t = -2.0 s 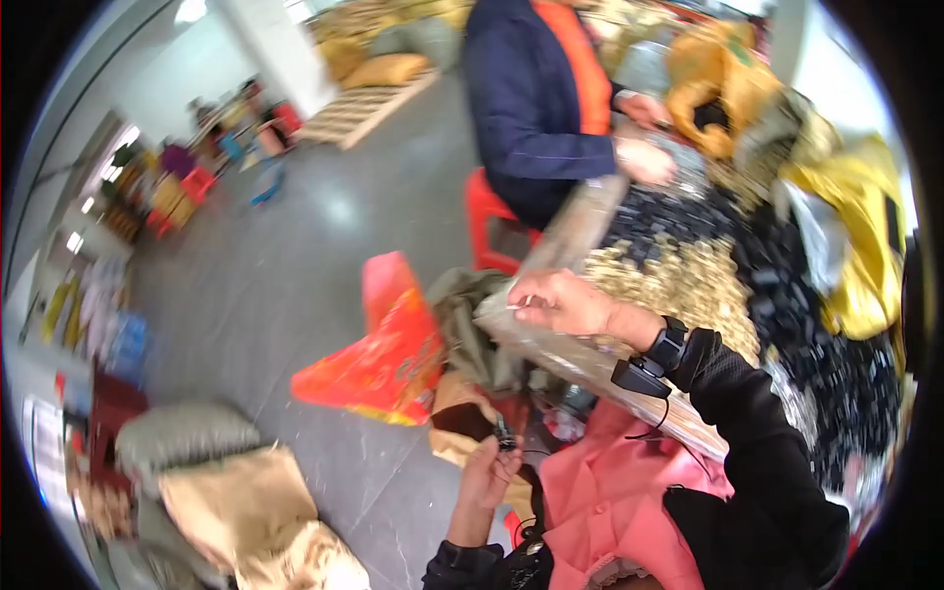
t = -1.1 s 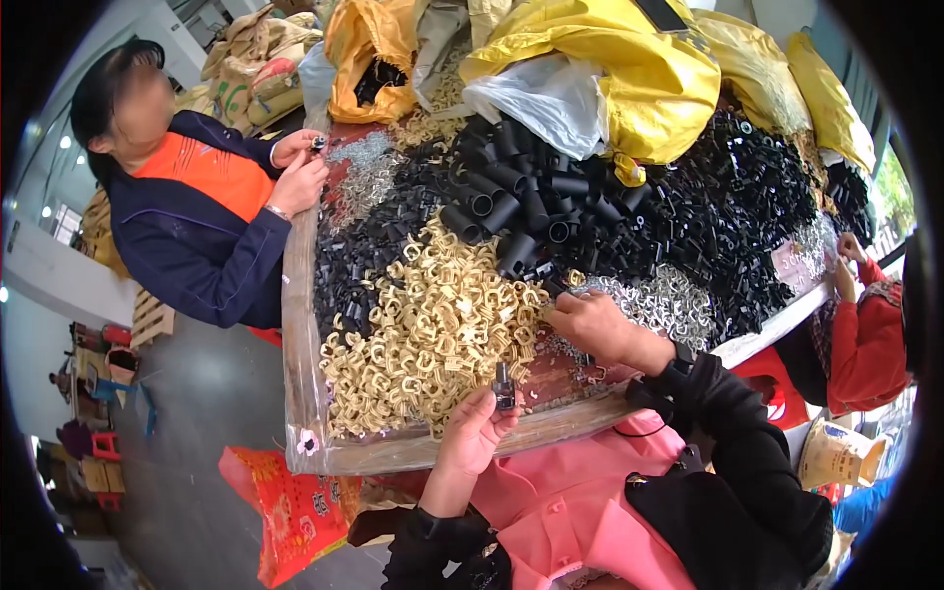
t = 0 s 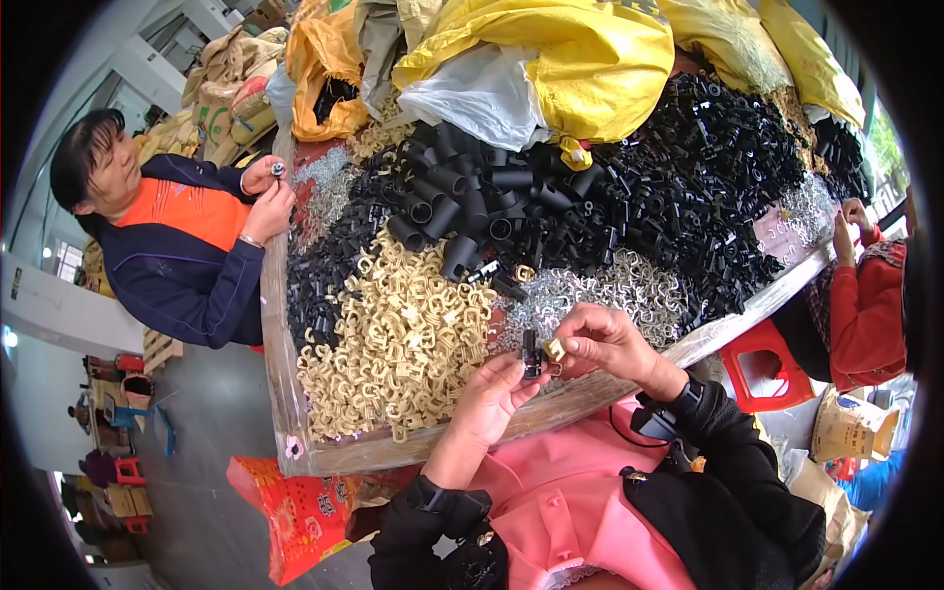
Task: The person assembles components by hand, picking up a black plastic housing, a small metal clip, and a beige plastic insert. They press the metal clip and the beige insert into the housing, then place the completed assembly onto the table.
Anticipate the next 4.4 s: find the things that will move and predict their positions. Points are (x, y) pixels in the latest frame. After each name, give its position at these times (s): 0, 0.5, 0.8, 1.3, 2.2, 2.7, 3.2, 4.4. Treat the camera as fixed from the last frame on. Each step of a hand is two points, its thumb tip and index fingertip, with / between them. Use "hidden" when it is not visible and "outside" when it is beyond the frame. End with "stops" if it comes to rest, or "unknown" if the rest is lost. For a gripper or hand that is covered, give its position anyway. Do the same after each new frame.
black plastic housing: (531, 357) (534, 384) (535, 389) (497, 364) (511, 352) (519, 353) (533, 375) (510, 357)
beige plastic insert: (555, 350) (538, 384) (537, 384) (500, 375) (517, 365) (523, 366) hidden hidden
left hand: (514, 362)/(529, 352) (518, 378)/(535, 374) (516, 381)/(538, 374) (492, 374)/(502, 368) (513, 370)/(517, 357) (519, 369)/(525, 356) (528, 373)/(546, 373) (498, 367)/(500, 355)
right hand: (567, 345)/(560, 342) (547, 378)/(538, 372) (539, 380)/(530, 370) (547, 361)/(551, 347) (545, 350)/(544, 359) (536, 369)/(541, 374) (540, 393)/(539, 369) (576, 241)/(577, 210)

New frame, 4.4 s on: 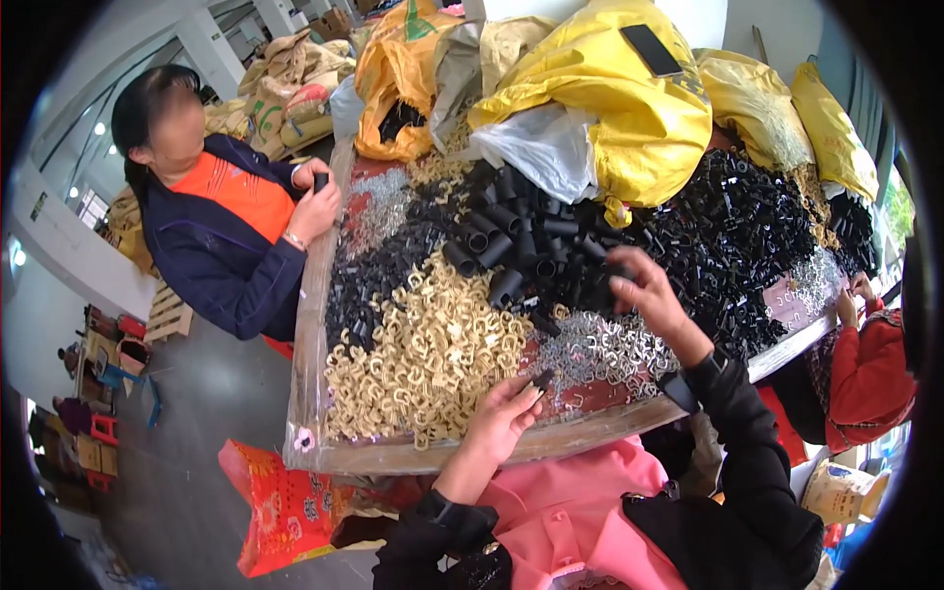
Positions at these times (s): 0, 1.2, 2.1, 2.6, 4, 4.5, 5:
black plastic housing: (540, 382) (550, 398) (548, 413) (551, 407) hidden hidden hidden
black plastic tube: (619, 276) (582, 392) (576, 423) (578, 419) (553, 417) (575, 398) (570, 405)
left hand: (528, 389)/(531, 380) (554, 404)/(553, 391) (558, 429)/(548, 380) (559, 426)/(553, 383) (544, 406)/(543, 376) (574, 401)/(565, 366) (570, 410)/(552, 368)
right hand: (613, 285)/(616, 260) (567, 396)/(583, 384) (579, 454)/(537, 397) (585, 445)/(547, 385) (542, 441)/(541, 380) (565, 430)/(572, 367) (562, 424)/(562, 372)

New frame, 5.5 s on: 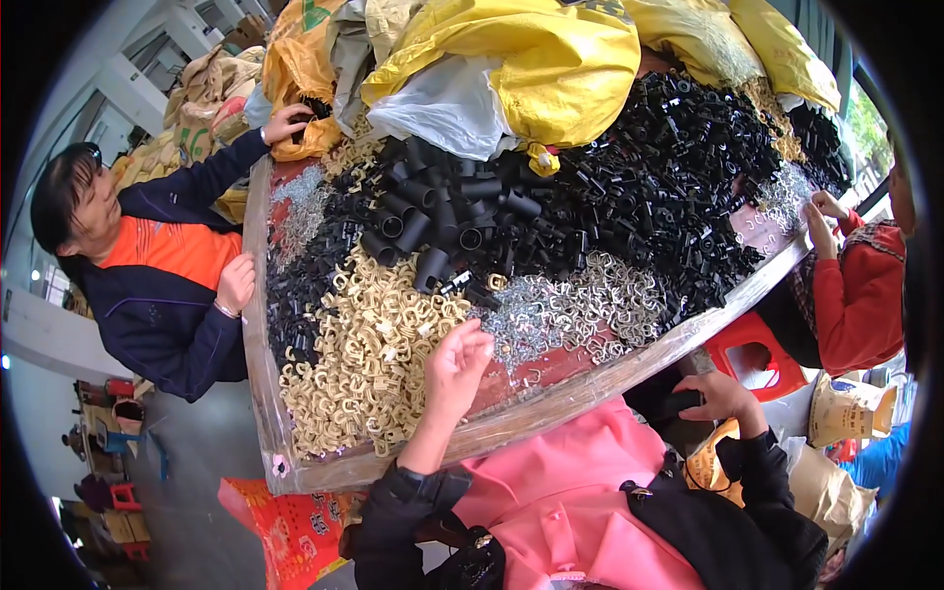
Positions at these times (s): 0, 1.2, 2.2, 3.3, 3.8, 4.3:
black plastic housing: hidden (477, 383) (497, 372) (499, 368) (474, 363) (465, 361)
left hand: (491, 349)/(481, 326) (472, 378)/(484, 369) (504, 383)/(507, 359) (519, 365)/(511, 356) (498, 358)/(493, 360) (486, 355)/(484, 357)
right hand: (688, 421)/(676, 395) (546, 357)/(546, 350) (544, 353)/(544, 346) (521, 356)/(515, 351) (512, 361)/(510, 354) (506, 365)/(506, 352)

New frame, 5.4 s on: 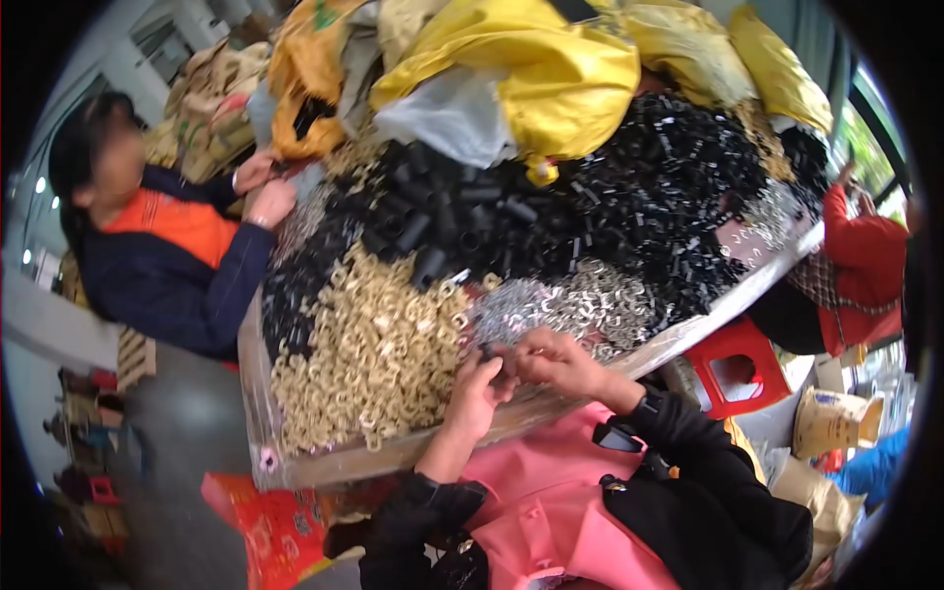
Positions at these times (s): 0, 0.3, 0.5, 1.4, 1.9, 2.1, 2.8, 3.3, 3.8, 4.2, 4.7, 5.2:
black plastic housing: (497, 358) (506, 369) (508, 376) (492, 378) (492, 377) (488, 377) (495, 375) (489, 373) (502, 379) (500, 382) (499, 381) (495, 375)
left hand: (495, 358)/(500, 352) (494, 374)/(506, 359) (495, 379)/(507, 364) (482, 386)/(494, 375) (481, 385)/(492, 374) (480, 385)/(491, 374) (486, 386)/(495, 371) (479, 386)/(488, 370) (489, 390)/(502, 375) stops
right hand: (522, 367)/(524, 370) (523, 383)/(523, 378) (523, 391)/(520, 384) (532, 376)/(534, 364) (532, 376)/(535, 369) (533, 379)/(535, 374) (518, 364)/(518, 375) (518, 368)/(521, 371) (518, 377)/(521, 375) (519, 390)/(515, 382) stops

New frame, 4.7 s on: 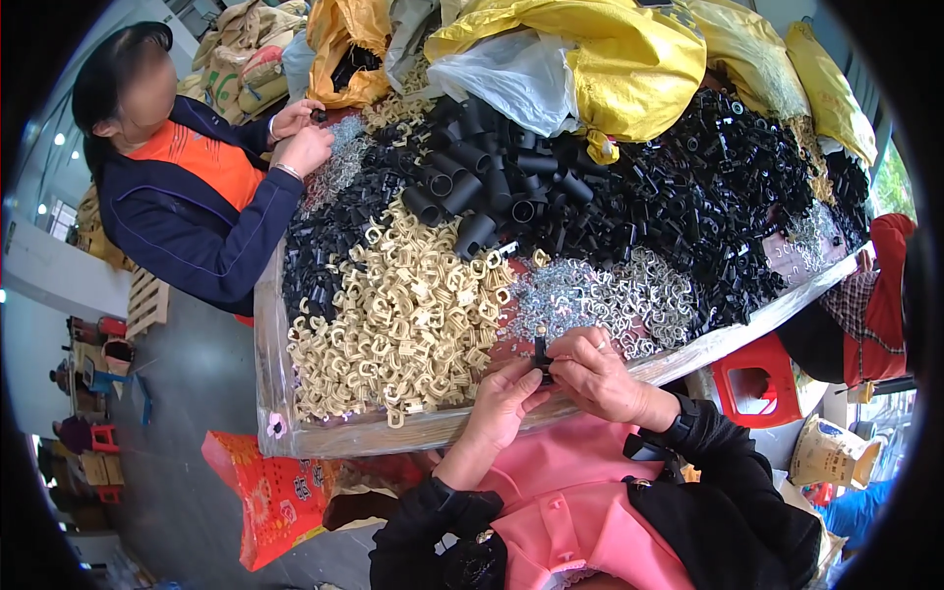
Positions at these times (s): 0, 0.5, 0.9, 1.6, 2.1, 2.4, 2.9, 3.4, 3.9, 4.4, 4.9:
black plastic housing: (541, 361) (538, 355) (532, 359) (523, 351) (532, 355) (535, 356) (549, 360) (553, 361) (546, 362) (488, 379) (460, 390)
beige plastic insert: (540, 257) (540, 257) (539, 257) (543, 347) (556, 358) (559, 368) (554, 374) (554, 375) (548, 373) (492, 390) (464, 398)
left hand: (534, 372)/(542, 360) (532, 376)/(541, 363) (526, 371)/(534, 357) (518, 365)/(528, 346) (523, 368)/(532, 351) (526, 369)/(533, 352) (536, 376)/(546, 360) (541, 375)/(552, 364) (539, 373)/(547, 362) (482, 394)/(491, 379) (455, 401)/(465, 386)
right hand: (565, 379)/(558, 368) (565, 379)/(558, 367) (557, 288)/(548, 275) (553, 337)/(554, 349) (564, 354)/(563, 355) (571, 365)/(575, 363) (564, 366)/(566, 370) (567, 368)/(568, 368) (633, 315)/(641, 311) (526, 363)/(523, 351) (507, 353)/(494, 335)

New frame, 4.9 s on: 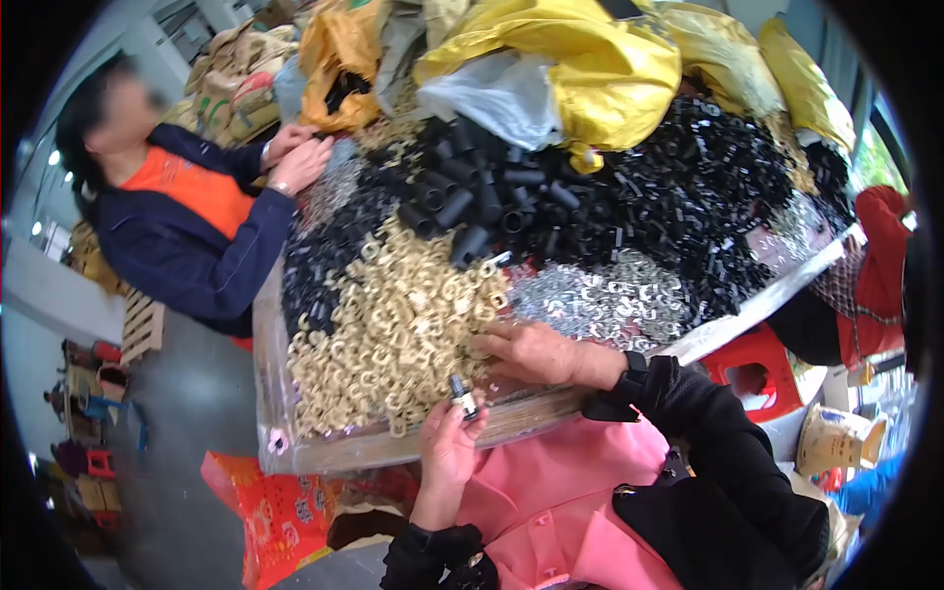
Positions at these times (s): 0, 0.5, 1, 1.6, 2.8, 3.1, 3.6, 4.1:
black plastic housing: (462, 397) (475, 387) (475, 385) (509, 376) (558, 382) (569, 379) (616, 373) (665, 330)
beige plastic insert: (466, 404) (479, 395) (478, 394) (512, 385) (555, 393) (566, 390) (611, 382) (664, 337)
left hand: (458, 407)/(466, 393) (467, 396)/(477, 384) (468, 394)/(475, 383) (502, 386)/(509, 369) (545, 389)/(559, 379) (557, 387)/(570, 382) (616, 387)/(616, 363) (668, 340)/(665, 319)
right hand: (506, 359)/(493, 342) (694, 305)/(698, 294) (697, 290)/(698, 283) (650, 317)/(643, 312) (626, 363)/(639, 346) (677, 320)/(696, 312) (716, 314)/(742, 299) (660, 314)/(684, 290)

